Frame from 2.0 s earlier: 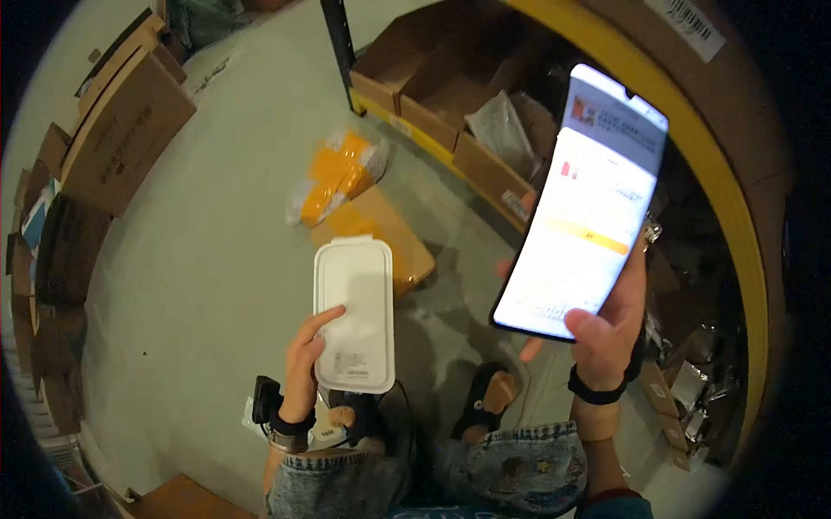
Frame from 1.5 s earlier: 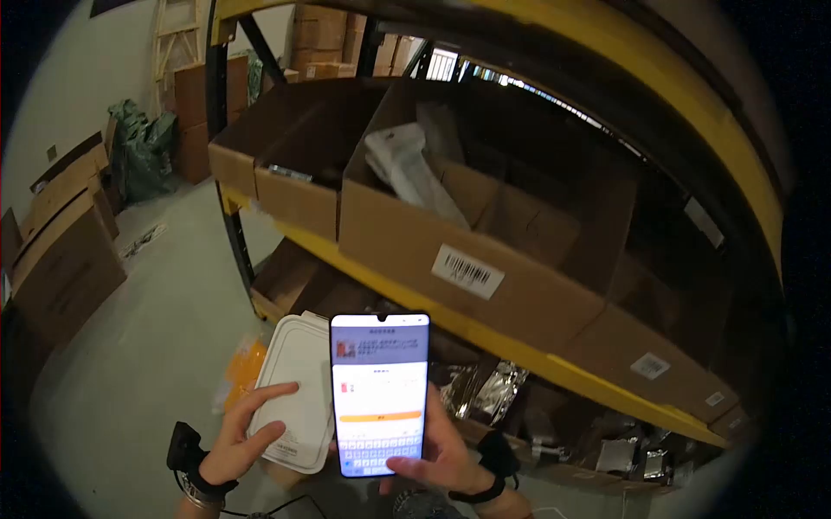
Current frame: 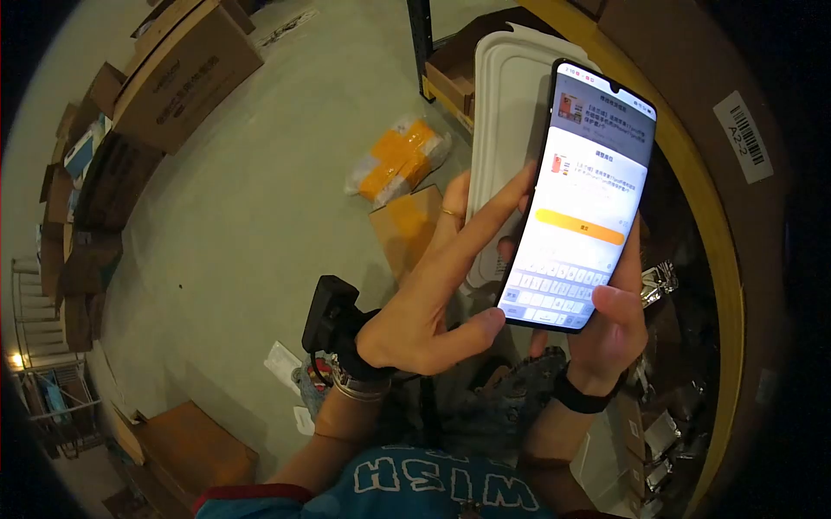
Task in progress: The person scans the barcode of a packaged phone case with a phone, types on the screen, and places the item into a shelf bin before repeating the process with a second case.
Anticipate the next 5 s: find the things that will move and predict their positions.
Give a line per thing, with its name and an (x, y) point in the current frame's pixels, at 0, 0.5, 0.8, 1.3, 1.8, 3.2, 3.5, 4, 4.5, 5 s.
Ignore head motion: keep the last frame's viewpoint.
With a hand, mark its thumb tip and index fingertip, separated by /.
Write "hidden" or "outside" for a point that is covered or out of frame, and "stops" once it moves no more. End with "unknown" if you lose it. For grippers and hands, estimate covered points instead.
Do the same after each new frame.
black smartphone: (583, 199) (582, 186) (581, 184) (588, 182) (583, 190) (589, 184) (590, 185) (587, 185) (587, 183) (627, 297)
phone case in white packaging: (515, 143) (515, 133) (514, 133) (520, 124) (510, 128) (509, 119) (509, 120) (507, 116) (512, 117) hidden
left hand: (491, 318)/(523, 178) (509, 281)/(519, 170) (513, 283)/(520, 167) (512, 288)/(526, 165) (502, 297)/(518, 170) (502, 292)/(509, 163) (500, 298)/(510, 165) (493, 293)/(508, 162) (504, 288)/(510, 160) unknown
right hand: (605, 292)/(597, 179) (594, 267)/(593, 172) (560, 264)/(596, 176) (623, 223)/(601, 172) (637, 240)/(600, 180) (572, 319)/(597, 181) (573, 320)/(598, 181) (573, 315)/(599, 182) (579, 314)/(595, 178) (650, 371)/(620, 256)

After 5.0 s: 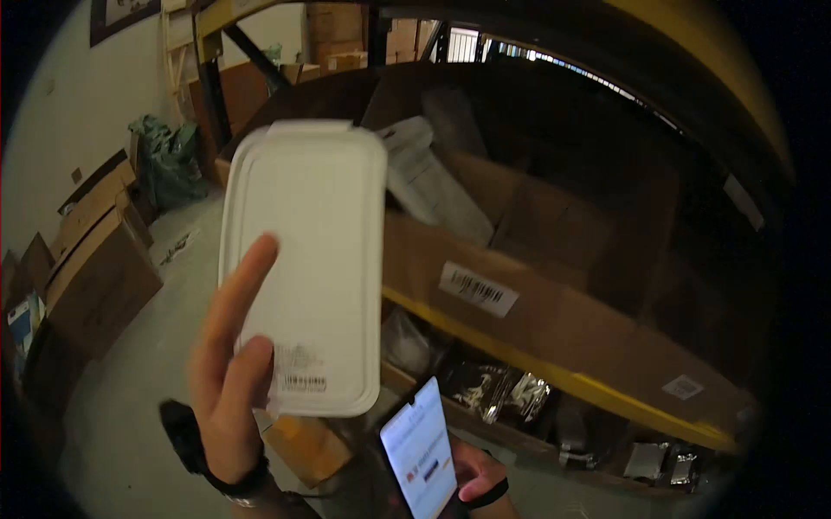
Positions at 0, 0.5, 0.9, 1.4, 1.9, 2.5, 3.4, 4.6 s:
black smartphone: (419, 454) (451, 427) (497, 430) (489, 438) (429, 412) (377, 440) (357, 454) (368, 438)
phone case in white packaging: (309, 266) (573, 146) hidden hidden hidden hidden hidden hidden
left hand: (265, 350)/(253, 249) (552, 94)/(554, 100) (541, 96)/(539, 91) (548, 104)/(547, 99) (610, 127)/(608, 136) (294, 484)/(291, 375) (250, 476)/(269, 386) (252, 473)/(271, 372)
right hand: (460, 492)/(415, 426) (486, 471)/(441, 405) (506, 449)/(470, 393) (504, 452)/(464, 395) (464, 453)/(435, 384) (390, 509)/(397, 412) outside/(371, 435) (385, 476)/(372, 415)

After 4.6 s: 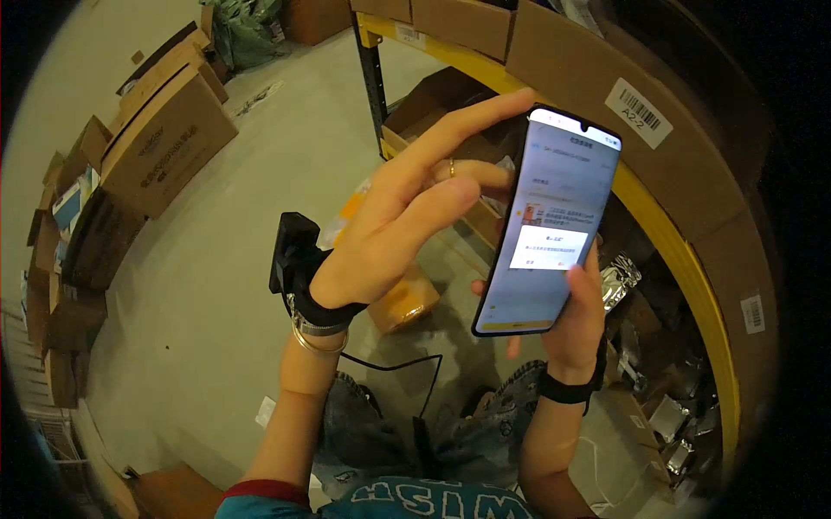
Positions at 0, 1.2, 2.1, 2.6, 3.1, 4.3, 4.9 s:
black smartphone: (551, 223) (402, 309) (437, 324) (437, 326) (418, 336) (383, 364) (427, 326)
phone case in white packaging with clear wrap: hidden (319, 403) (323, 297) (348, 317) (359, 307) (365, 295) (373, 309)
left hand: (485, 185)/(485, 97) (327, 419)/(310, 421) (316, 297)/(358, 281) (313, 303)/(352, 284) (322, 307)/(356, 288) (339, 308)/(374, 296) (348, 311)/(374, 304)
right hand: (578, 264)/(546, 206) (429, 315)/(414, 298) (460, 301)/(426, 303) (463, 303)/(426, 306) (444, 320)/(402, 320) (409, 400)/(391, 343) (442, 359)/(439, 309)

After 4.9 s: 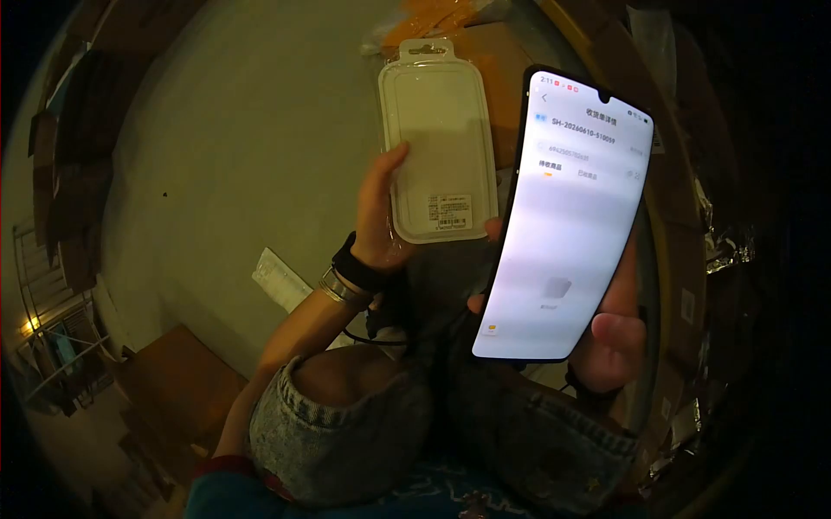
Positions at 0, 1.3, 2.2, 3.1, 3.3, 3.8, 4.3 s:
black smartphone: (567, 218) (569, 238) (475, 274) (451, 289) (457, 285) (487, 267) (559, 288)
phone case in white packaging with clear wrap: (438, 145) (437, 144) (430, 143) (426, 124) (427, 122) (416, 137) (337, 65)
left hand: (391, 140)/(445, 136) (370, 136)/(443, 130) (350, 131)/(433, 116) (361, 131)/(454, 123) (361, 136)/(451, 124) (379, 150)/(432, 137) (314, 118)/(325, 94)
right hand: (593, 316)/(588, 186) (642, 209)/(556, 181) (553, 387)/(493, 214) (486, 410)/(485, 237) (498, 407)/(488, 237) (525, 389)/(516, 228) (556, 417)/(588, 236)

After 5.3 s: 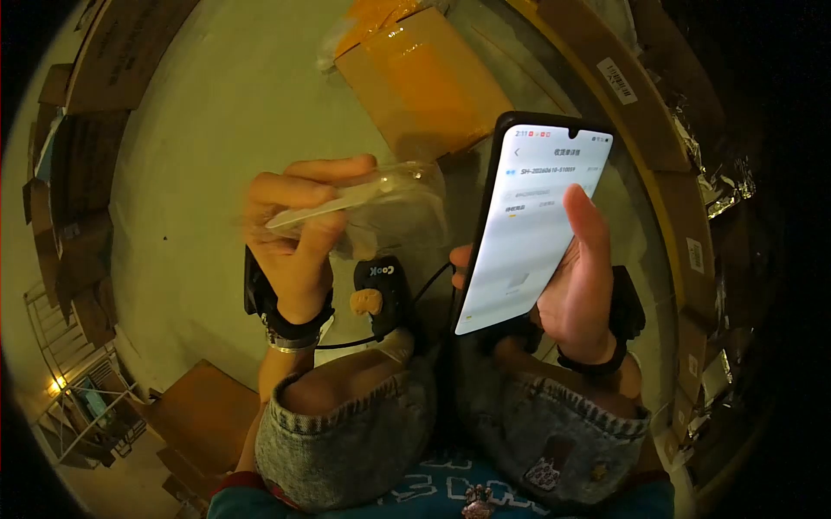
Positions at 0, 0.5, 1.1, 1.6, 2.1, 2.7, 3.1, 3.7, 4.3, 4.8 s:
black smartphone: (534, 223) (529, 204) (532, 193) (603, 170) (599, 175) (589, 187) (573, 165) (559, 134) (545, 120) (539, 119)
phone case in white packaging with clear wrap: (377, 214) (402, 219) (404, 193) (419, 197) (429, 208) (435, 209) (423, 122) (448, 122) (451, 123) (444, 126)
left hand: (337, 217)/(322, 194) (384, 199)/(375, 178) (360, 162)/(377, 139) (335, 146)/(375, 123) (323, 145)/(363, 118) (310, 151)/(357, 117) (337, 41)/(379, 33) (383, 20)/(376, 12) stops
right hand: (585, 178)/(489, 184) (596, 194)/(518, 164) (569, 315)/(526, 144) (616, 295)/(608, 128) (605, 284)/(593, 132) (603, 285)/(597, 142) (598, 253)/(567, 142) (576, 189)/(564, 121) (551, 168)/(550, 116) (543, 163)/(545, 116)

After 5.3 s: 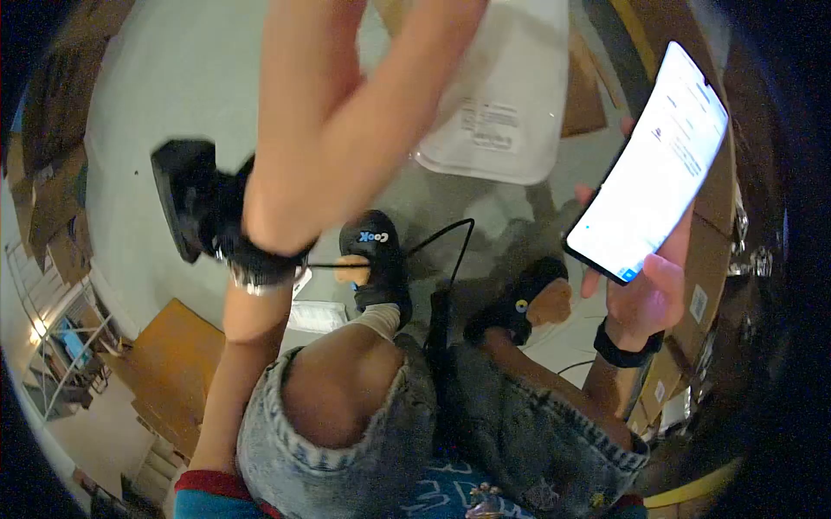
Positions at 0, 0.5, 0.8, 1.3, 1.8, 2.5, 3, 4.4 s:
black smartphone: (658, 166) (612, 261) (621, 268) (637, 268) (637, 277) (641, 283) stops
left hand: outside (536, 396)/(539, 98) (506, 360)/(578, 156) (509, 366)/(598, 181) (503, 370)/(608, 195) (514, 380)/(619, 189) (518, 381)/(620, 191) (512, 378)/(618, 200)
right hand: (660, 255)/(659, 145) (563, 370)/(621, 202) (564, 377)/(633, 214) (584, 384)/(644, 221) (583, 389)/(652, 225) (588, 386)/(650, 225) (589, 380)/(650, 224) (624, 402)/(629, 229)

